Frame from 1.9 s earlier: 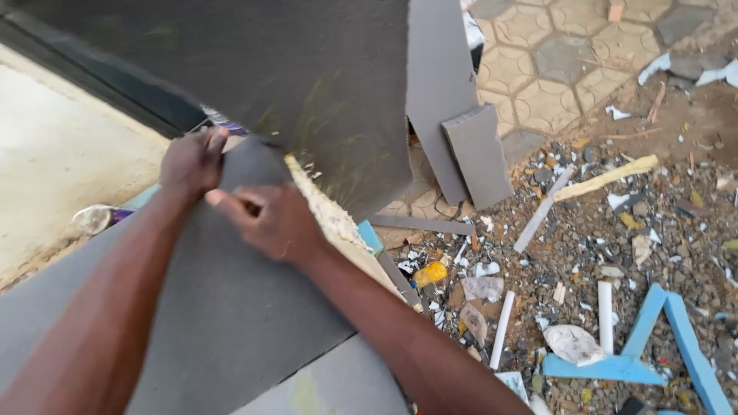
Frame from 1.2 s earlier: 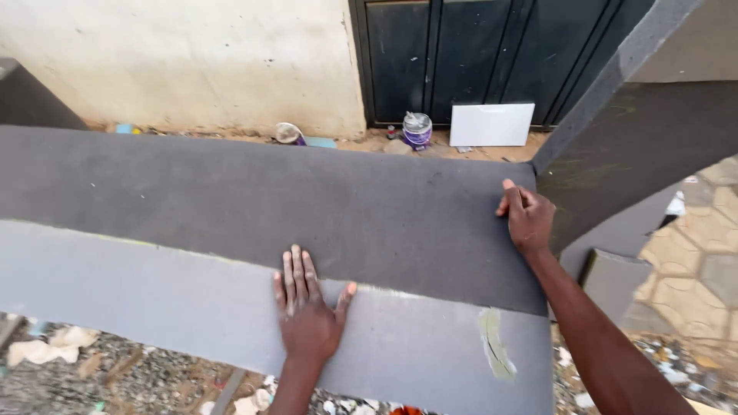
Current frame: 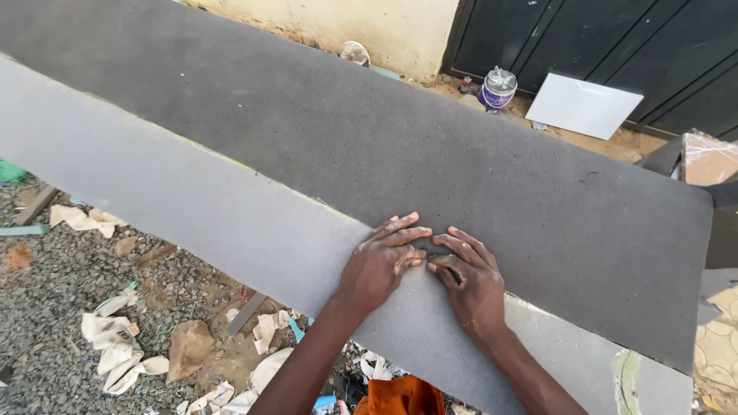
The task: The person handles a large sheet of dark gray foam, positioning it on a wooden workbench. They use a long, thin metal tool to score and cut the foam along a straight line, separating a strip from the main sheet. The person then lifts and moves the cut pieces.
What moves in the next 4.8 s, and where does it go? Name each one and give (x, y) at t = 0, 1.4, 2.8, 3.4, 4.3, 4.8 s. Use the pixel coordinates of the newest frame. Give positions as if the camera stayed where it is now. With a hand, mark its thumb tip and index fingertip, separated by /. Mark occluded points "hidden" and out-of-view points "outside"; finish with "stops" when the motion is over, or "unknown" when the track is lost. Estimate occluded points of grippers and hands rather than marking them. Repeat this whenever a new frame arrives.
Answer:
left hand: (424, 263)/(429, 256) (424, 263)/(432, 252) (422, 258)/(429, 254) (421, 258)/(431, 249) outside outside
right hand: (428, 264)/(429, 262) (510, 291)/(544, 244) (558, 297)/(609, 255) (534, 378)/(577, 320) outside/(351, 412) outside

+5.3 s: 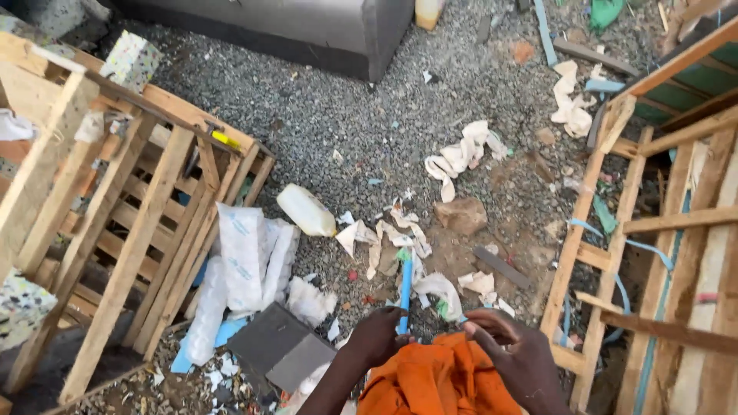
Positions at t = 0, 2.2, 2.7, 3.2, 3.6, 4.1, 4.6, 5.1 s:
long thin knife: hidden outside outside (438, 108) (443, 227) (459, 390) outside outside
left hand: (412, 338)/(406, 314) outside outside (457, 97)/(445, 107) (472, 236)/(460, 226) outside/(480, 408) outside outside
right hand: (468, 323)/(464, 318) outside outside (427, 92)/(409, 90) (434, 223)/(414, 204) (468, 407)/(442, 382) outside outside

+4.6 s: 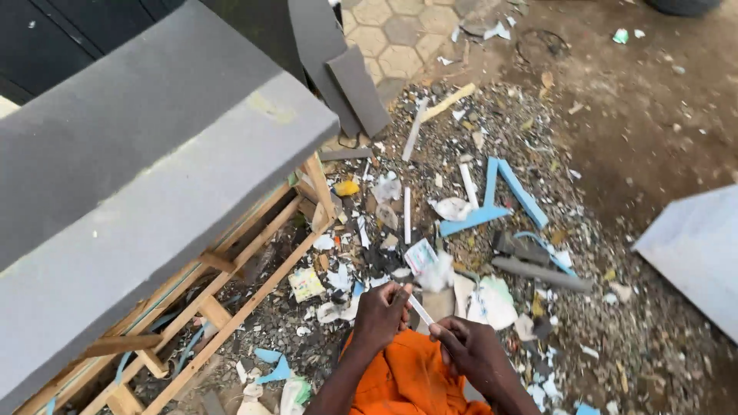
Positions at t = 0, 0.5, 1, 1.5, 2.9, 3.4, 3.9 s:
long thin knife: (427, 318) (437, 155) (424, 61) (424, 12) (192, 86) stops
long tapered gray foam piece: (319, 40) (319, 40) (319, 40) (319, 40) (319, 40) (298, 32) (299, 36)
left hand: (412, 286)/(409, 311) (413, 125)/(417, 133) (376, 33)/(384, 41) outside/(391, 5) (357, 20)/(363, 18) unknown
right hand: (429, 320)/(434, 346) (450, 151)/(451, 167) (448, 38)/(457, 48) outside outside outside outside

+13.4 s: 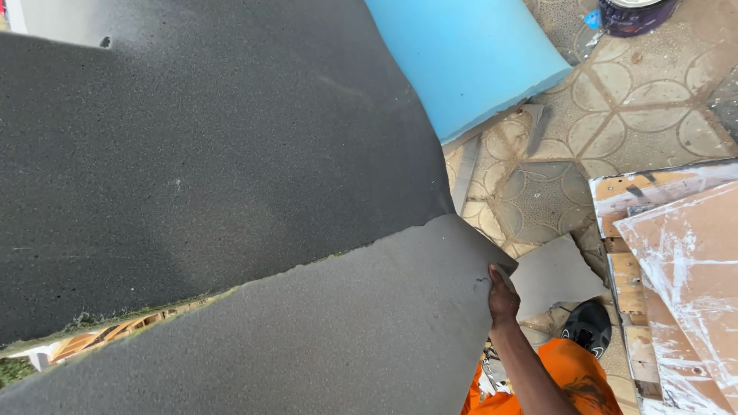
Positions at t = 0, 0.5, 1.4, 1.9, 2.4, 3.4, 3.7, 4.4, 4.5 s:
long tapered gray foam piece: (334, 340) (335, 342) outside outside outside outside outside outside outside
right hand: (485, 262)/(493, 278) (484, 263)/(492, 277) outside/(286, 401) outside outside outside/(129, 400) outside/(61, 404) (85, 400)/(122, 359) (89, 411)/(126, 368)

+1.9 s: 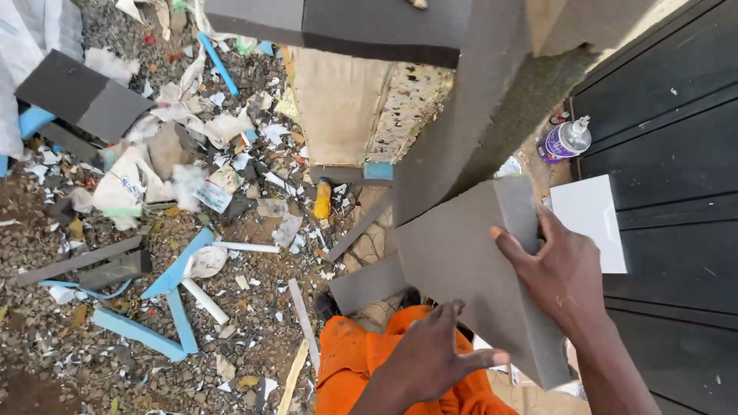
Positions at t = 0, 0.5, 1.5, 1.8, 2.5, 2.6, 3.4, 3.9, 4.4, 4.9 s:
long tapered gray foam piece: (479, 271) (469, 278) (480, 233) (499, 222) (493, 225) (490, 230) (481, 242) (502, 255) (522, 240) (528, 221)
left hand: (508, 352)/(463, 307) (507, 143)/(458, 132) (543, 174)/(506, 133) (510, 198)/(489, 152) (526, 189)/(514, 130) (516, 191)/(497, 135) (525, 181)/(493, 149) (511, 181)/(476, 155) (550, 203)/(497, 212) (506, 188)/(495, 210)
right hand: (497, 234)/(541, 226) (476, 233)/(514, 227) (472, 226)/(505, 220) (467, 222)/(505, 207) (484, 210)/(508, 204) (477, 216)/(507, 208) (481, 207)/(508, 199) (501, 207)/(500, 199) (538, 215)/(520, 195) (550, 207)/(520, 182)

